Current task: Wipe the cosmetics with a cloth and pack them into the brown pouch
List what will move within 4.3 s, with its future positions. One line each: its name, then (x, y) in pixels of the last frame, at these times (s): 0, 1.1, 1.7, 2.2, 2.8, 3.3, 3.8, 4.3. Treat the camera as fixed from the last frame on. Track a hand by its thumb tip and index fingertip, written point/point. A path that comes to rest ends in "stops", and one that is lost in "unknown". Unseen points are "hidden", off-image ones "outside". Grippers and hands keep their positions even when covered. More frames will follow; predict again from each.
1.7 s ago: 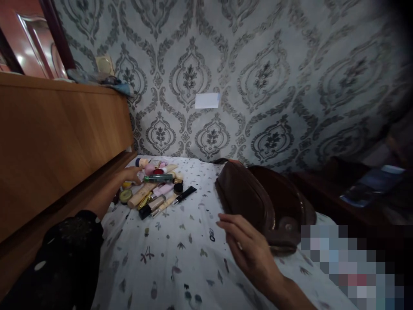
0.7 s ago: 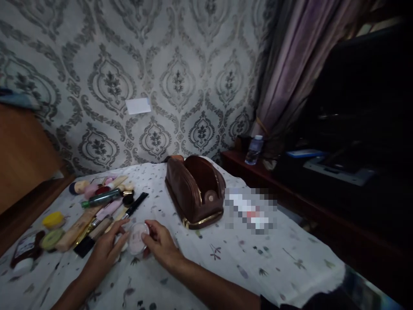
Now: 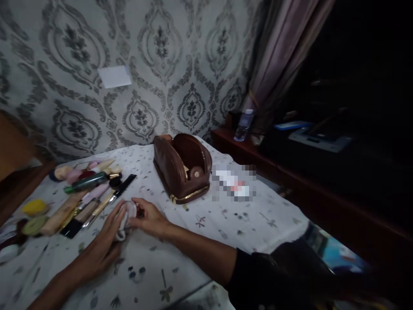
white wiping cloth: (123, 226) (125, 212) (122, 212) (115, 212) (112, 219) (114, 224) (119, 226) (125, 219)
left hand: (119, 234)/(126, 208) (122, 224)/(127, 209) (118, 217)/(129, 205) (113, 212)/(120, 203) (112, 220)/(117, 219) (113, 226)/(117, 225) (115, 229)/(122, 225) (123, 231)/(132, 221)
right hand: (124, 223)/(128, 199) (127, 226)/(130, 199) (126, 228)/(125, 204) (125, 228)/(127, 202) (125, 227)/(128, 199) (128, 226)/(131, 197) (128, 224)/(132, 196) (132, 221)/(126, 200)

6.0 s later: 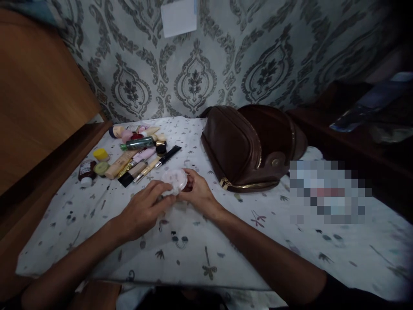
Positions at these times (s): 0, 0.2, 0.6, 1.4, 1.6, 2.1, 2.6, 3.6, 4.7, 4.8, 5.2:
round clear powder jar with rose-gold rim: (181, 180) (177, 177) (173, 189) (174, 186) (166, 193) (169, 186) (174, 182) (175, 182) (177, 179) stops
white wiping cloth: (170, 187) (167, 192) (152, 185) (160, 186) (153, 183) (155, 183) (163, 185) (167, 189) (161, 197) (163, 197) (158, 186)
left hand: (163, 199)/(175, 198) (153, 197)/(168, 198) (147, 186)/(156, 187) (151, 187)/(165, 179) (153, 183)/(164, 176) (158, 185)/(162, 171) (157, 190)/(170, 180) (159, 196)/(178, 184) (166, 190)/(170, 193) (167, 191)/(170, 194) (157, 184)/(162, 182)
right hand: (171, 195)/(176, 171) (174, 189)/(175, 172) (174, 191)/(167, 175) (169, 202)/(171, 177) (169, 209)/(165, 181) (175, 190)/(168, 179) (177, 182)/(170, 170) (175, 191)/(173, 172) (170, 191)/(177, 166) (171, 191)/(178, 164) (173, 188)/(179, 168)

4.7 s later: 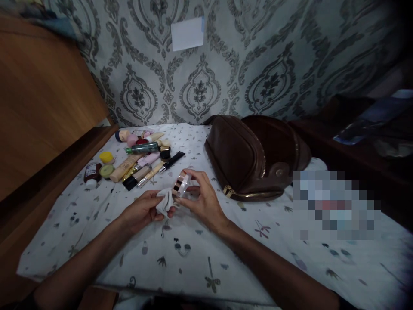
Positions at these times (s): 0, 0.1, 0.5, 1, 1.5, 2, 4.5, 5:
round clear powder jar with rose-gold rim: (182, 184) (182, 183) (184, 182) (181, 183) (179, 185) (180, 188) (250, 120) hidden
white wiping cloth: (165, 201) (168, 202) (163, 190) (162, 188) (164, 192) (170, 196) hidden hidden
left hand: (171, 195)/(174, 199) (172, 196)/(174, 200) (163, 189)/(167, 187) (168, 186)/(170, 180) (166, 189)/(168, 178) (166, 200)/(183, 185) unknown
right hand: (174, 197)/(182, 172) (175, 196)/(183, 170) (177, 193)/(184, 174) (185, 183)/(180, 179) (187, 181)/(171, 188) (185, 176)/(169, 190) (247, 132)/(241, 128) unknown

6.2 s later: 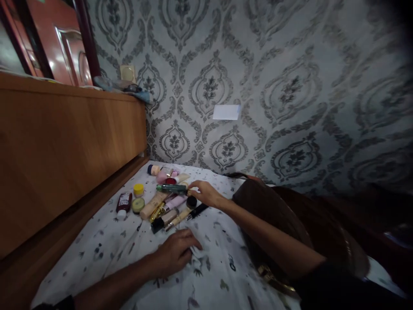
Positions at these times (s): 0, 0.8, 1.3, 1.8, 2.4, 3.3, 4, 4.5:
white wiping cloth: (197, 254) (199, 252) (196, 255) (193, 258) (197, 255) (196, 254) (183, 227) (181, 248)
small jar with yellow lid: (139, 190) (139, 190) (139, 190) (139, 190) (139, 190) (143, 188) (201, 230) (192, 245)
peach jar with dark blue lid: (154, 171) (154, 171) (153, 170) (154, 165) (149, 187) hidden (150, 187) (150, 187)
left hand: (185, 253)/(202, 251) (194, 259)/(198, 255) unknown
right hand: (192, 190)/(188, 188) (153, 171)/(157, 175) (152, 172)/(155, 167) (150, 168)/(155, 165) (148, 191)/(151, 184) (140, 193)/(142, 183) (196, 235)/(203, 224) (184, 258)/(191, 238)

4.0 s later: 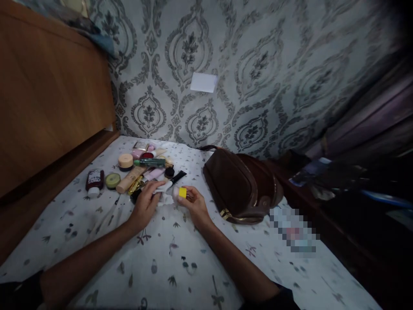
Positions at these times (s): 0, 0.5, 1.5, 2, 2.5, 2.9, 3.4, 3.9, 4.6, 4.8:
white wiping cloth: (165, 193) (164, 210) (169, 205) (174, 202) (170, 209) (166, 209) (174, 201) (172, 210) (173, 201) (171, 205)
small jar with yellow lid: (181, 193) (173, 205) (178, 199) (183, 197) (182, 196) (182, 194) (183, 198) stops
left hand: (160, 192)/(167, 184) (169, 191)/(167, 203) (169, 198)/(177, 193) (171, 203)/(181, 200) (171, 200)/(179, 190) (170, 198)/(172, 196) (168, 205)/(185, 199) (169, 208)/(180, 208) (168, 204)/(183, 201) (168, 201)/(181, 198)
right hand: (177, 197)/(183, 188) (168, 216)/(173, 200) (178, 204)/(178, 191) (187, 193)/(182, 193) (189, 193)/(180, 196) (186, 195)/(183, 191) (187, 192)/(181, 195) (189, 192)/(183, 195) (183, 199)/(180, 194) (179, 204)/(179, 195)

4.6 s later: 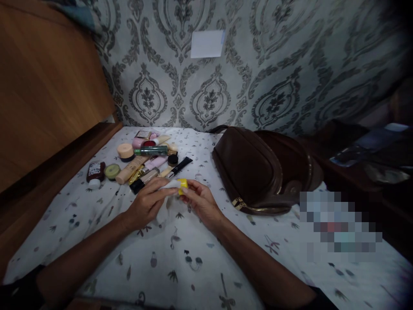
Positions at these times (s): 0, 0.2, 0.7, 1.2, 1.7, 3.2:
white wiping cloth: (170, 190) (168, 195) (166, 208) (168, 195) (171, 205) (166, 199)
left hand: (164, 194)/(180, 191) (164, 191)/(179, 187) (169, 197)/(175, 180) (167, 190)/(171, 178) (175, 198)/(175, 196) (167, 186)/(169, 185)

